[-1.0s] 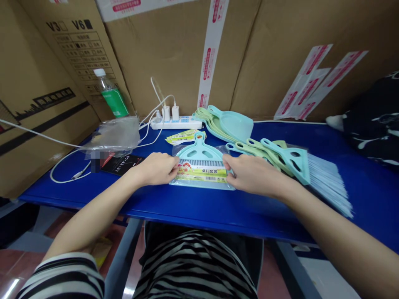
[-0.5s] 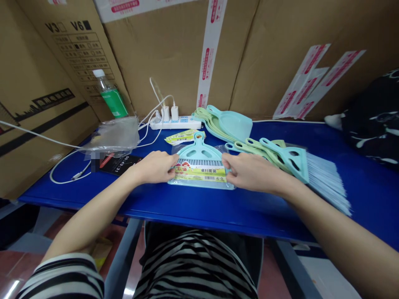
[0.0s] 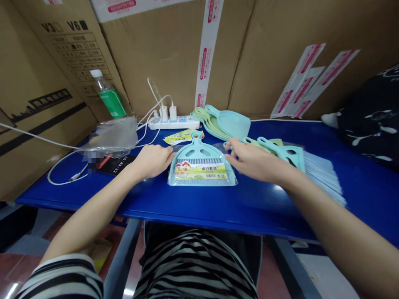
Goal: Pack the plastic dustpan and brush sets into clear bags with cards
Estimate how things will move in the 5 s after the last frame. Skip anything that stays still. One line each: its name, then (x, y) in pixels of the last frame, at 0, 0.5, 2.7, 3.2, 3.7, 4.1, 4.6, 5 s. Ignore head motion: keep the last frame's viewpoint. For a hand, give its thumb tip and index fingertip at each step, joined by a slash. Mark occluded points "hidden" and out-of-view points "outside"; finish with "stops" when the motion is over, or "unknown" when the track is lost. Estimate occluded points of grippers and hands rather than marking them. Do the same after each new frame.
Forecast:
bagged blue dustpan and brush set: (200, 164) (200, 163) hidden hidden (302, 133) (287, 125) stops
light blue hand brush: (299, 162) (299, 162) (301, 164) (299, 174) (293, 174) (289, 173) (285, 172) (285, 172)
pile of green and blue brushes: (273, 150) (273, 150) (281, 170) (278, 179) (272, 181) (269, 178) (264, 176) (264, 176)
left hand: (172, 155)/(164, 160) (169, 161)/(170, 160) (285, 164)/(285, 146) (273, 176)/(279, 157) (268, 176)/(271, 157) (262, 171)/(271, 155) (203, 155)/(211, 150) (199, 157)/(207, 155)
right hand: (227, 155)/(223, 154) (221, 153)/(212, 142) unknown

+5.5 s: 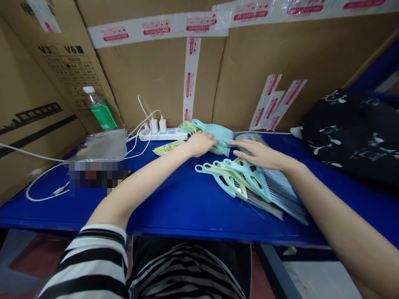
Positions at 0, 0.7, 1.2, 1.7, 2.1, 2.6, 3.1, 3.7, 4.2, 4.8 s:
light blue dustpan: (219, 135) (217, 136) (198, 125) (166, 161) (174, 174) (182, 183) (183, 193) (184, 193) (190, 189) (191, 190)
light blue hand brush: (262, 182) (263, 181) (261, 176) (247, 168) (250, 162) (235, 180) (198, 183) (190, 186) stops
left hand: (211, 146)/(215, 144) (208, 142)/(209, 146) (196, 140)/(194, 144) (154, 179)/(163, 184) (165, 190)/(170, 195) (167, 183)/(170, 184) (158, 161)/(164, 165) (159, 170)/(165, 169) (169, 176)/(170, 177) (169, 181)/(173, 179)
right hand: (231, 152)/(222, 149) (232, 169)/(229, 169) (227, 161)/(216, 158) (214, 174)/(201, 162) (219, 168)/(204, 156) (194, 173)/(188, 155) (166, 179)/(161, 164) (170, 185)/(167, 174) (184, 205)/(171, 180) (185, 208)/(170, 184)

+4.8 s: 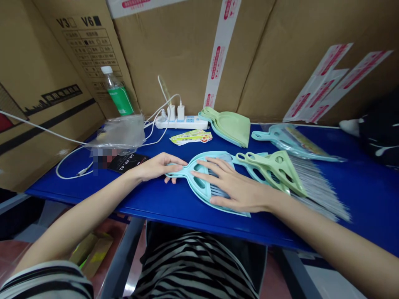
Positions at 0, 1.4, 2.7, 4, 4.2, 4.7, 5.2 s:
light blue dustpan: (213, 183) (206, 192) (205, 177) (207, 178) (207, 178) (207, 180) (208, 183)
light blue hand brush: (211, 179) (201, 187) (200, 175) (201, 175) (201, 175) (201, 176) (203, 179)
yellow printed card: hidden hidden (208, 141) (217, 181) (218, 181) (220, 183) (223, 185)
left hand: (189, 171)/(192, 169) (177, 169)/(184, 169) (174, 163)/(182, 162) (177, 165)/(186, 162) (177, 163)/(187, 161) (177, 163)/(188, 160) (179, 164)/(190, 161)
right hand: (206, 201)/(189, 174) (240, 154)/(231, 150) (221, 140)/(223, 147) (211, 198)/(202, 163) (211, 198)/(202, 161) (214, 186)/(206, 158) (219, 171)/(212, 160)

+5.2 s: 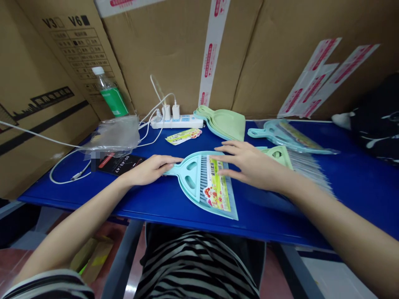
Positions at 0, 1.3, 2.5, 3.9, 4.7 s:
light blue dustpan: (204, 182) (208, 182) (212, 182) (212, 181) (222, 173)
light blue hand brush: (199, 179) (201, 179) (204, 179) (205, 177) (214, 167)
yellow printed card: (217, 184) (217, 184) (217, 184) (224, 183) (233, 175)
clear plastic bag: hidden hidden hidden (123, 130) (154, 152)
left hand: (175, 165)/(186, 161) (177, 166)/(188, 162) (179, 164)/(190, 162) (141, 135)/(148, 136) (177, 185)/(177, 185)
right hand: (215, 170)/(208, 159) (234, 155)/(222, 151) (221, 152)/(216, 156) (225, 151)/(216, 155) (243, 146)/(232, 150)

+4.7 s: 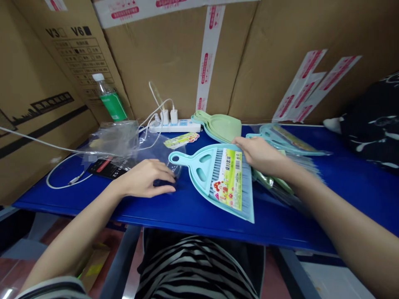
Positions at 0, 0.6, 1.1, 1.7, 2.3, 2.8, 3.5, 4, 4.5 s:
light blue dustpan: (219, 177) (218, 184) (221, 189) (212, 186) (204, 190) (204, 188) (207, 185) (205, 186) (200, 186)
light blue hand brush: (212, 171) (211, 178) (213, 180) (206, 178) (198, 181) (198, 180) (200, 179) (198, 180) (194, 181)
yellow printed card: (229, 179) (224, 186) (225, 190) (214, 186) (206, 190) (207, 188) (210, 186) (209, 189) (205, 190)
clear plastic bag: (153, 156) (164, 164) (168, 164) (169, 167) (172, 172) (171, 174) (173, 178) (176, 183) (178, 184)
left hand: (175, 189)/(175, 189) (168, 172)/(167, 172) (163, 164)/(165, 167) (171, 164)/(173, 163) (179, 170)/(179, 168) (147, 161)/(157, 151) (163, 160)/(158, 148) (164, 162)/(160, 151) (162, 160)/(162, 154)
right hand: (239, 150)/(229, 154) (242, 158)/(233, 161) (241, 160)/(235, 166) (237, 160)/(230, 164) (233, 165)/(220, 166) (233, 164)/(220, 165) (232, 161)/(220, 163) (225, 158)/(216, 164) (216, 159)/(209, 164)

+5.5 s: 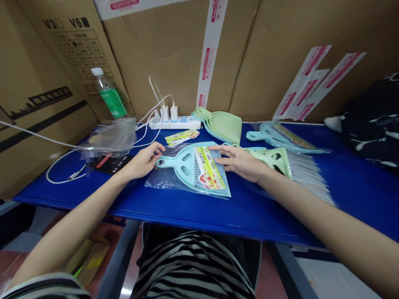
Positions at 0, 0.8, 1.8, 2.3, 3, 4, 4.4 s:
light blue dustpan: (197, 169) (190, 170) (190, 173) stops
light blue hand brush: (193, 167) (186, 168) stops
yellow printed card: (208, 169) (203, 171) (205, 174) (205, 175) (198, 173) stops
clear plastic bag: (184, 169) (196, 175) (199, 178) stops
left hand: (159, 155)/(164, 154) (150, 153)/(157, 150) (158, 168)/(164, 161) stops
right hand: (211, 160)/(202, 149) (218, 165)/(205, 157) (214, 177)/(213, 165) (213, 168)/(202, 159) (205, 177)/(205, 171) (207, 170)/(202, 163) (212, 168)/(204, 163)

